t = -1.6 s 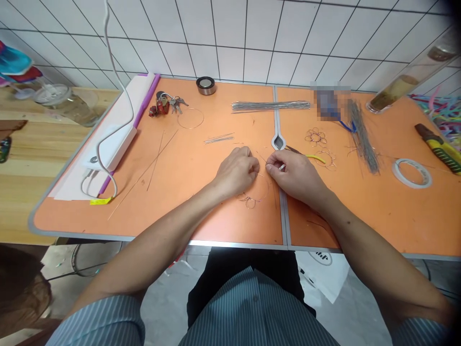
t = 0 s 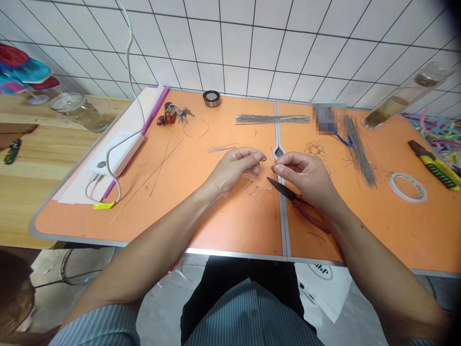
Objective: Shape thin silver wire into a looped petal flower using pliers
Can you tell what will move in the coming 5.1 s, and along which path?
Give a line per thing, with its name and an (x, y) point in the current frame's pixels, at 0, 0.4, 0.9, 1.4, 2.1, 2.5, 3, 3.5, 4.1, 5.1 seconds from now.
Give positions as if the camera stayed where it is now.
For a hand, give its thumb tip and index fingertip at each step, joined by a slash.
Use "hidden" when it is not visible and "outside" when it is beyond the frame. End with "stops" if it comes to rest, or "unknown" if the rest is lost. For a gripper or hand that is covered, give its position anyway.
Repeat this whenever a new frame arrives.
wire ring with looped petals: (256, 179) (256, 177) (259, 179) (259, 185) (256, 185) (256, 184) (257, 186) stops
left hand: (264, 154)/(265, 162) (263, 152)/(264, 157) (263, 155)/(262, 158) (264, 157)/(260, 164) (264, 159)/(264, 162) (263, 159)/(260, 164) (266, 160)/(258, 165) (265, 161)/(258, 165) (268, 162)/(261, 167) (267, 170)/(263, 169)
right hand: (271, 167)/(276, 171) (272, 166)/(276, 170) (272, 166)/(276, 172) (269, 171)/(273, 176) (269, 169)/(273, 174) (269, 169)/(274, 175) (269, 170)/(273, 175) (277, 164)/(280, 168) (277, 159)/(282, 164) (268, 170)/(274, 173)

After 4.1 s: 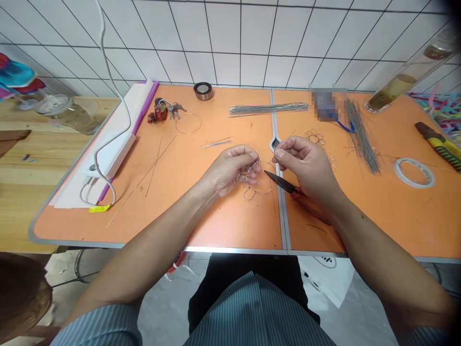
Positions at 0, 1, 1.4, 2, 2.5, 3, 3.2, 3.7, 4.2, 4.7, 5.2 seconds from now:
short silver wire piece: (274, 152) (269, 160) (273, 153) (276, 150) (278, 148) (273, 158) (268, 171) (300, 135) (289, 138) (263, 151) (266, 152)
left hand: (263, 154)/(256, 160) (262, 163)/(258, 162) (263, 163)/(258, 163) (267, 163)/(259, 164) (264, 162)/(259, 162) (263, 160)/(257, 161) (260, 157)/(254, 159) (259, 171)/(255, 171) (250, 161)/(250, 157) (266, 158)/(263, 160) (269, 168)/(268, 165)
right hand: (272, 150)/(278, 156) (262, 163)/(269, 165) (266, 159)/(272, 163) (269, 157)/(273, 161) (270, 156)/(274, 160) (272, 156)/(278, 162) (264, 171)/(267, 177) (290, 141)/(297, 144) (280, 150)/(282, 151) (262, 153)/(267, 152) (266, 150)/(268, 153)

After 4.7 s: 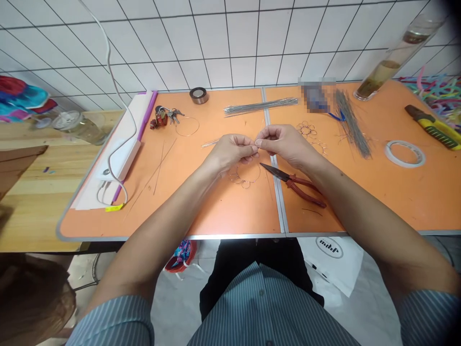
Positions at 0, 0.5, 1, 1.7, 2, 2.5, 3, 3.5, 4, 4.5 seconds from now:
short silver wire piece: (255, 144) (258, 144) (248, 148) (244, 144) (248, 142) (241, 135) (230, 129) stops
yellow-handled pliers: hidden hidden (292, 147) (294, 145) (291, 139) (261, 153) (261, 147) (255, 147) stops
left hand: (259, 150)/(256, 152) (263, 159)/(261, 157) (251, 143)/(246, 146) (245, 141)/(241, 143) (250, 141)/(244, 144) (250, 138)/(246, 141) (238, 132)/(233, 135) (235, 125)/(233, 125) (235, 126)/(234, 124) (234, 128)/(231, 128)
right hand: (254, 145)/(259, 145) (258, 143)/(260, 146) (296, 152)/(298, 148) (301, 148)/(302, 154) (294, 142)/(296, 147) (257, 156)/(258, 154) (257, 141)/(258, 162) (251, 139)/(257, 162) stops

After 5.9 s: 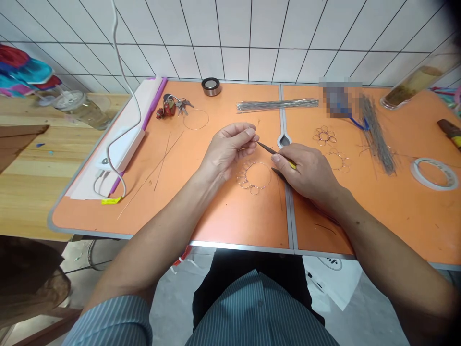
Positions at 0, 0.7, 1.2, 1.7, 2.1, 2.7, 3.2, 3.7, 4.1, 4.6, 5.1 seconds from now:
short silver wire piece: (256, 134) (252, 135) (252, 133) (256, 132) (256, 133) (254, 124) (256, 129) (256, 128) (256, 125) stops
left hand: (260, 126)/(253, 130) (254, 127)/(247, 130) (255, 128)/(249, 132) (260, 129)/(254, 133) (263, 130)/(257, 134) (264, 133)/(258, 135) (267, 135)/(258, 137) (267, 134)/(258, 137) (268, 131)/(257, 135) (269, 132)/(259, 136) (269, 133)/(260, 137)
right hand: (275, 156)/(286, 169) (276, 154)/(287, 168) (279, 150)/(285, 164) (279, 153)/(285, 163) (276, 155)/(285, 164) (276, 157)/(287, 164) (277, 158)/(285, 166) (276, 157)/(285, 165) (280, 155)/(288, 160) (281, 155)/(290, 161) (278, 156)/(290, 165)

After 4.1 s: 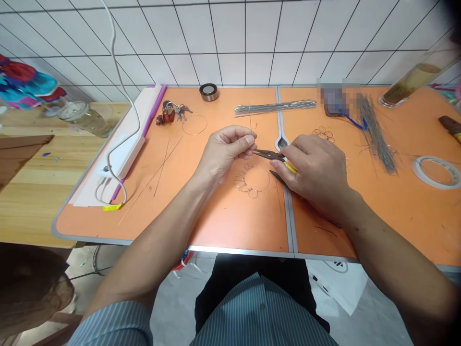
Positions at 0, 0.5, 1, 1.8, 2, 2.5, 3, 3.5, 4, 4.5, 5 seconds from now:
short silver wire piece: (251, 129) (252, 128) (254, 128) (266, 122) (266, 123) (267, 123) (269, 124) (266, 129) (257, 140) (255, 142) (256, 146)
left hand: (263, 135)/(252, 138) (264, 136)/(254, 139) (264, 137)/(255, 140) (270, 142)/(265, 142) (271, 145)/(266, 143) (271, 145)/(265, 144) (270, 146)/(264, 146) (267, 137)/(263, 138) (270, 144)/(271, 138) (270, 144)/(267, 147) (263, 139)/(265, 143)
right hand: (276, 158)/(285, 162) (277, 158)/(287, 163) (274, 159)/(287, 167) (278, 155)/(284, 161) (277, 154)/(283, 160) (278, 155)/(281, 163) (276, 156)/(287, 171) (279, 148)/(285, 170) (279, 151)/(284, 174) (280, 152)/(286, 176) (281, 146)/(275, 171)

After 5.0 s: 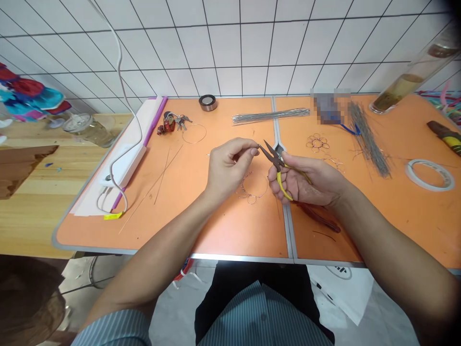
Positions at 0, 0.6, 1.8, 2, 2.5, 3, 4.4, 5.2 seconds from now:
left hand: (260, 147)/(261, 151) (256, 140)/(251, 145) (259, 151)/(258, 157) (261, 151)/(259, 158) (261, 151)/(258, 157) (262, 152)/(255, 159) (261, 152)/(254, 158) (257, 150)/(257, 152)
right hand: (277, 153)/(272, 177) (271, 156)/(267, 177) (272, 159)/(273, 171) (272, 159)/(273, 172) (270, 158)/(273, 173) (270, 160)/(271, 172) (272, 159)/(271, 170) (273, 160)/(273, 168)

